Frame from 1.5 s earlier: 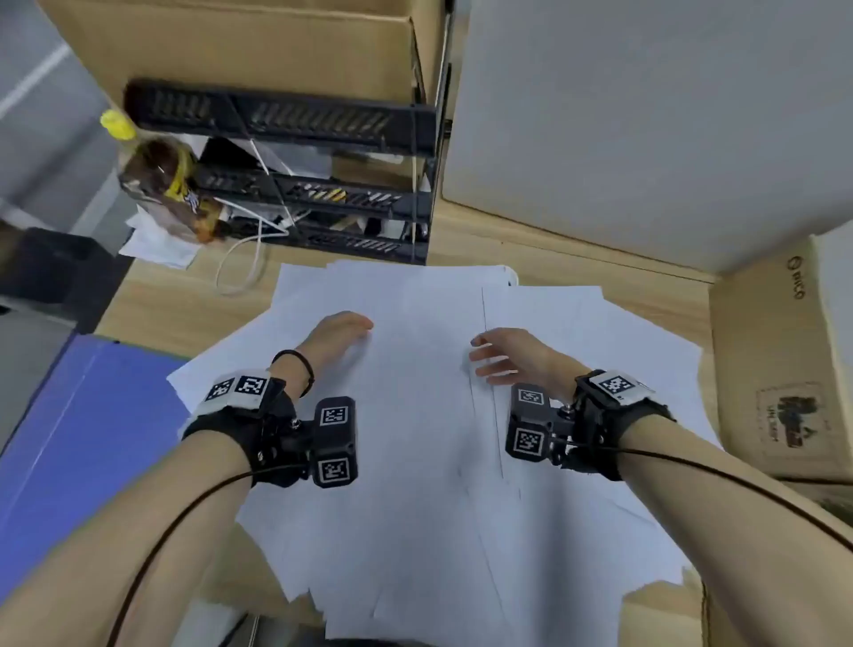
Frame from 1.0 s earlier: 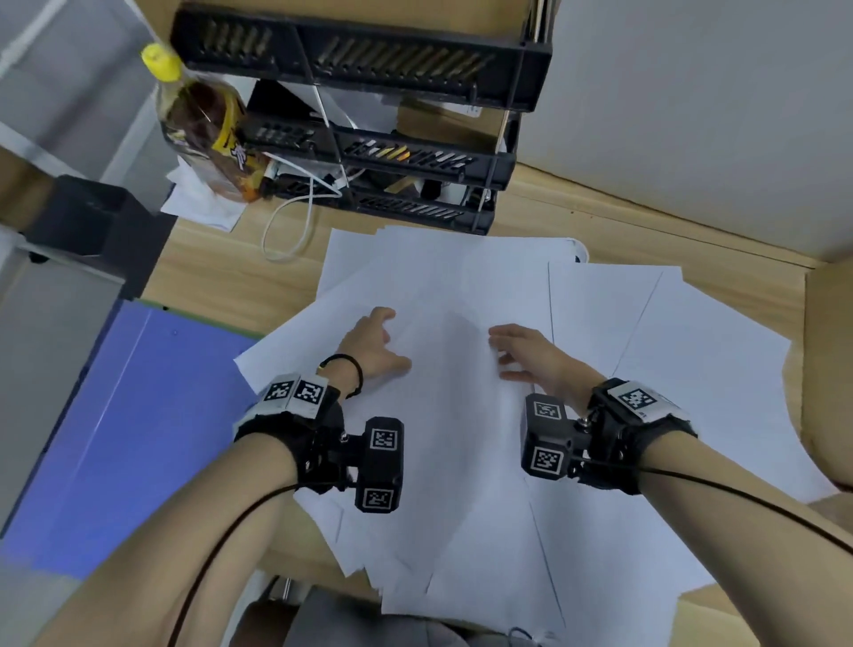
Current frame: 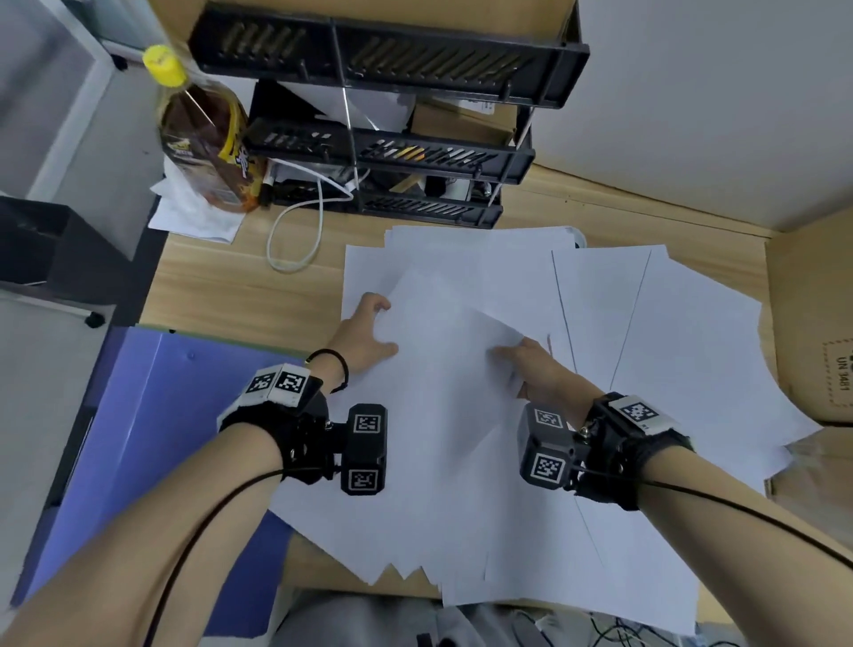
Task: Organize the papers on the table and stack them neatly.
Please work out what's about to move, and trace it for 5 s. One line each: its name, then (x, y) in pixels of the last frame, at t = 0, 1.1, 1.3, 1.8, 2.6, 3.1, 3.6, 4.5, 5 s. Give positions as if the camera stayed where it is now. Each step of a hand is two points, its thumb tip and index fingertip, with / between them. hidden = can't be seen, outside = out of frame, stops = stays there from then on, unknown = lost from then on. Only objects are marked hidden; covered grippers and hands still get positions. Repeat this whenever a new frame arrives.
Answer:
stack of white paper sheets: (440, 394) (450, 387) (439, 389) (451, 382) (581, 277) (567, 289) (583, 397) (604, 363) (611, 374)
left hand: (396, 345)/(388, 310) (363, 332)/(353, 315) (368, 339)/(358, 318) (367, 325)/(370, 317) (525, 268)/(519, 227) (525, 253)/(517, 226) (552, 328)/(553, 320) (576, 301)/(563, 290) (578, 317)/(572, 298)
right hand: (492, 355)/(476, 347) (506, 369)/(503, 363) (490, 367)/(486, 364) (512, 365)/(506, 353) (599, 302)/(608, 270) (610, 296)/(597, 275) (637, 357)/(626, 363) (706, 347)/(709, 334) (660, 359)/(669, 365)

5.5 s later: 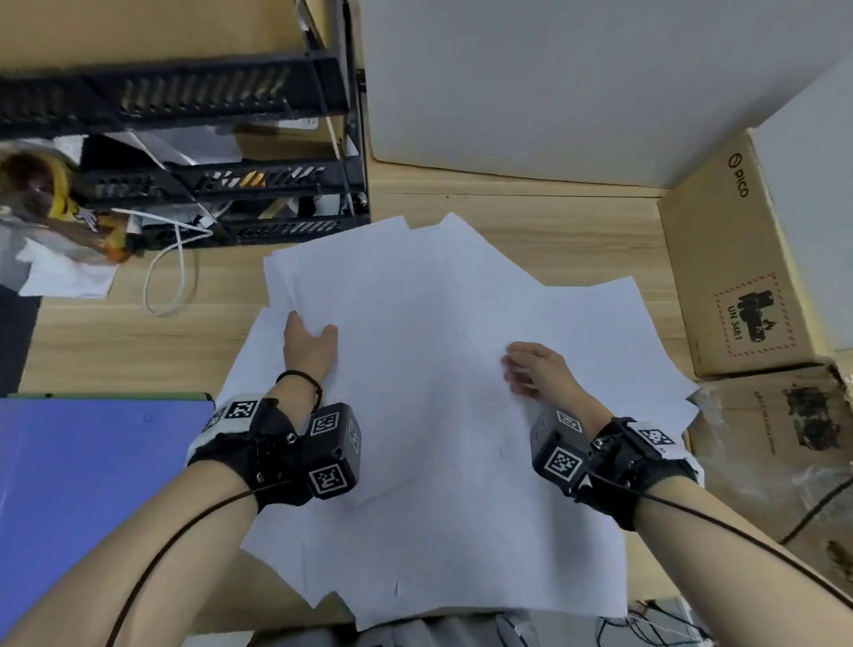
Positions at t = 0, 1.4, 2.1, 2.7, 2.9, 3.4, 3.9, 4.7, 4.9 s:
stack of white paper sheets: (420, 380) (377, 411) (409, 272) (409, 255) (395, 294) (403, 293) (433, 329) (485, 350) (484, 349)
left hand: (330, 326)/(319, 316) (324, 357)/(333, 347) (328, 222)/(327, 204) (320, 257)/(326, 232) (321, 289)/(324, 259) (324, 299)/(333, 274) (372, 311)/(392, 279) (444, 328)/(450, 304) (446, 327)/(451, 306)
right hand: (512, 357)/(512, 349) (428, 399)/(429, 397) (485, 258)/(479, 239) (492, 280)/(498, 239) (470, 319)/(464, 288) (484, 320)/(463, 293) (498, 331)/(481, 315) (620, 411)/(682, 445) (615, 399)/(675, 422)

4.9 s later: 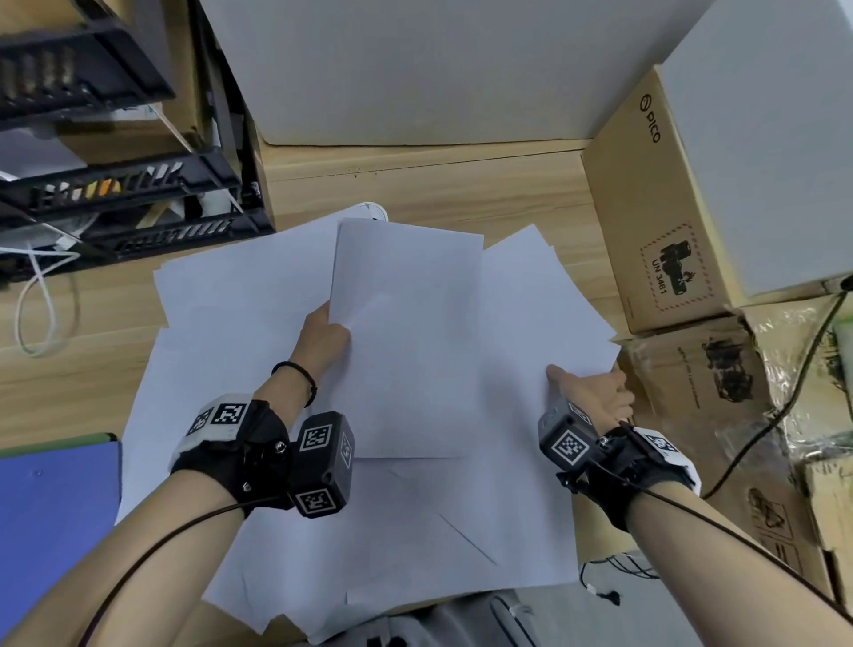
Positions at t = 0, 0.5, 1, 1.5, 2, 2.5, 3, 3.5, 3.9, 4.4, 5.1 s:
stack of white paper sheets: (404, 341) (398, 350) (360, 386) (282, 368) (234, 379) (203, 407) (230, 459) (267, 495) (294, 475) (274, 322) (274, 318)
left hand: (357, 325)/(362, 300) (338, 345)/(349, 317) (296, 382)/(307, 350) (222, 354)/(216, 351) (149, 361)/(161, 346) (100, 388)/(97, 360) (160, 433)/(169, 410) (175, 470)/(174, 436) (217, 458)/(199, 414) (178, 327)/(127, 260) (159, 346)/(144, 313)
right hand: (551, 368)/(612, 382) (522, 324)/(521, 312) (450, 323)/(454, 325) (503, 287)/(492, 301) (310, 341)/(306, 327) (312, 394)/(322, 366) (345, 420)/(334, 409) (350, 454)/(361, 450) (322, 429)/(324, 411) (326, 346)/(301, 301) (363, 294)/(348, 245)

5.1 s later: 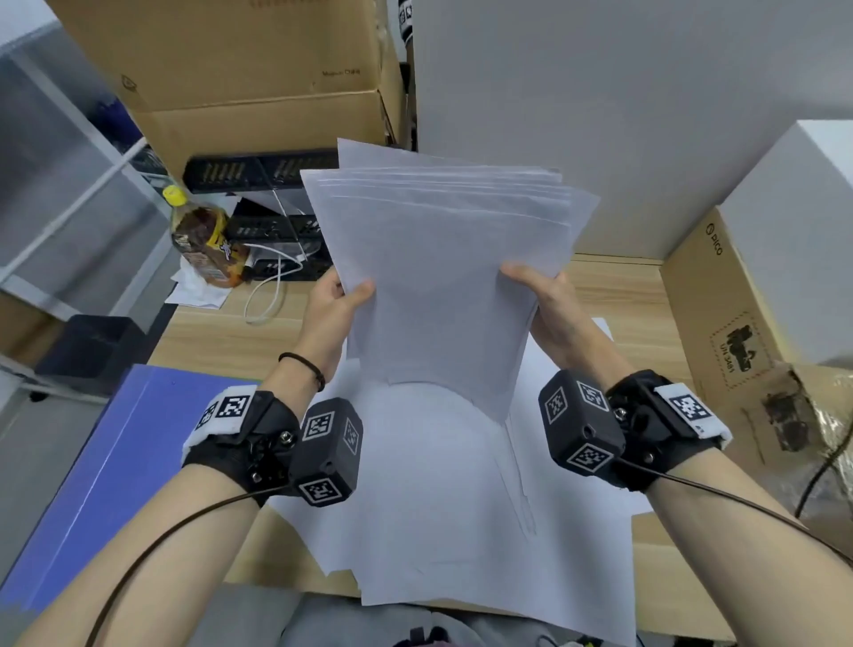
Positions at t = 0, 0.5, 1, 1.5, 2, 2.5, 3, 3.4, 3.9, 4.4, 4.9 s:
stack of white paper sheets: (440, 280) (434, 322) (435, 324) (434, 292) (430, 311) (428, 318) (420, 305) (417, 312) (409, 323) (431, 369) (432, 370)
left hand: (373, 285)/(375, 264) (373, 341)/(378, 309) (381, 331)/(387, 301) (377, 290)/(385, 275) (367, 301)/(368, 271) (363, 298)/(372, 278) (358, 299)/(365, 286) (354, 294)/(363, 282) (353, 327)/(361, 310) (403, 308)/(400, 296) (378, 304)/(381, 291)
right hand: (497, 270)/(493, 246) (504, 334)/(486, 305) (492, 331)/(481, 306) (512, 278)/(497, 258) (506, 292)/(493, 275) (500, 295)/(477, 271) (495, 299)/(475, 282) (488, 295)/(471, 279) (473, 317)/(459, 314) (467, 332)/(465, 345) (495, 348)/(496, 350)

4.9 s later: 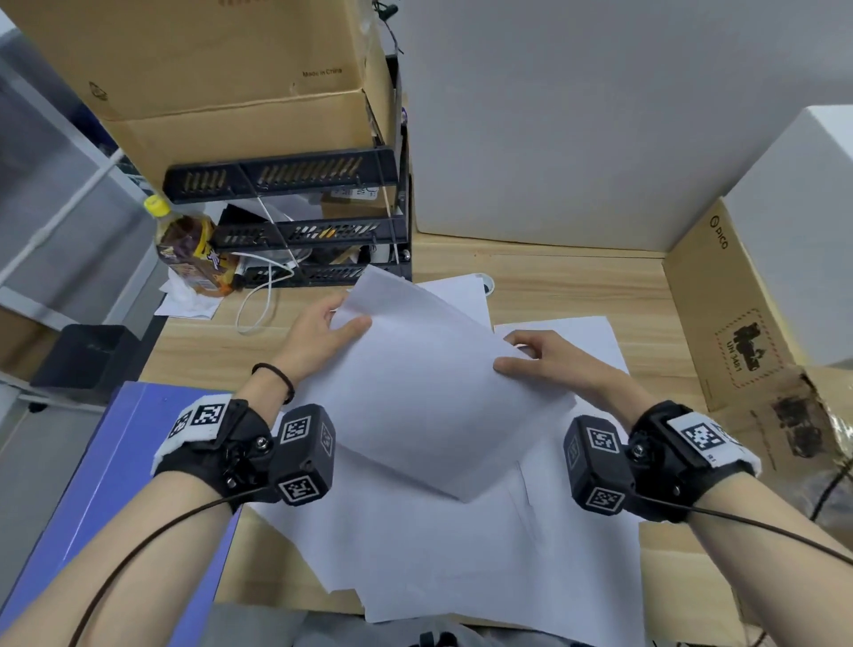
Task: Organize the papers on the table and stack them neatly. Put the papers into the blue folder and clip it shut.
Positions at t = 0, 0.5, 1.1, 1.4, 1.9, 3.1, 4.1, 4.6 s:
stack of white paper sheets: (429, 384) (429, 351) (428, 342) (422, 331) (422, 351) (336, 414) (231, 460) (225, 460)
blue folder: (113, 487) (113, 487) (113, 487) (113, 487) (113, 487) (113, 487) (100, 516) (99, 552)
left hand: (370, 317)/(373, 302) (340, 311)/(340, 296) (346, 360)/(350, 341) (341, 349)/(340, 336) (343, 372)/(343, 354) (311, 430)/(312, 415) (123, 495)/(80, 478) (80, 461)/(52, 492)
right hand: (494, 359)/(495, 361) (508, 326)/(509, 317) (509, 360)/(494, 331) (506, 342)/(491, 319) (493, 366)/(489, 351) (419, 369)/(409, 386) (262, 447)/(267, 457) (245, 447)/(269, 473)

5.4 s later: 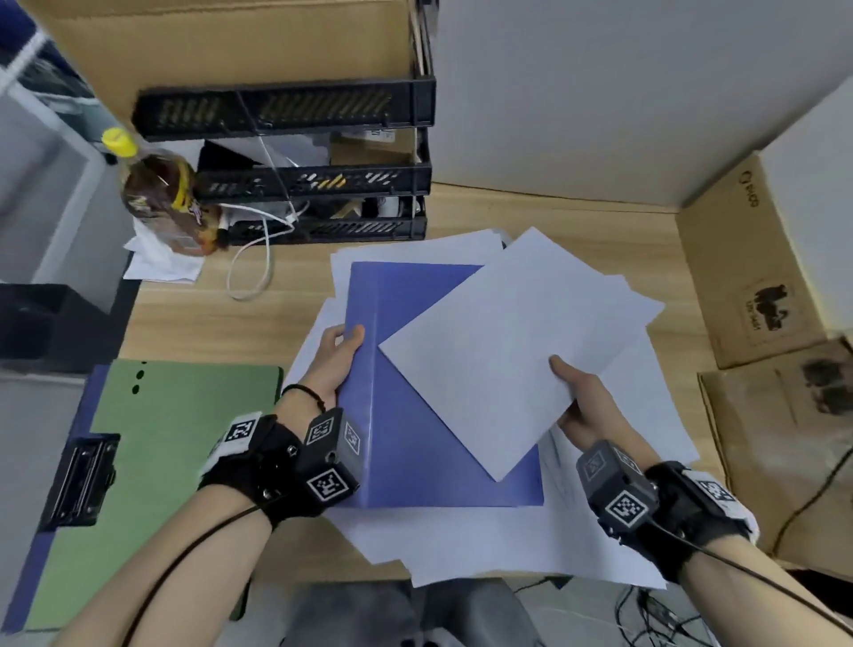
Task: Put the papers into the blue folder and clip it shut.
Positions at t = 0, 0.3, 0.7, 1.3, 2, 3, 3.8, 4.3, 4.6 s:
stack of white paper sheets: (513, 350) (544, 350) (460, 303) (334, 410) (437, 407) (447, 391) (442, 399) stops
blue folder: (433, 400) (469, 407) (490, 466) (435, 378) (356, 409) stops
left hand: (364, 322)/(360, 332) (410, 355)/(412, 341) (401, 373)/(413, 340) (219, 408)/(241, 401) (260, 409)/(268, 394) (348, 368)/(354, 370) (363, 370)/(371, 377) (365, 411)/(357, 404) (359, 410)/(362, 411)
right hand: (544, 355)/(533, 354) (577, 353)/(556, 347) (482, 319)/(462, 318) (379, 399)/(371, 406) (469, 403)/(464, 393) (468, 364)/(473, 363) (467, 374)/(480, 374) (470, 376)/(480, 373) (463, 374)/(479, 374)

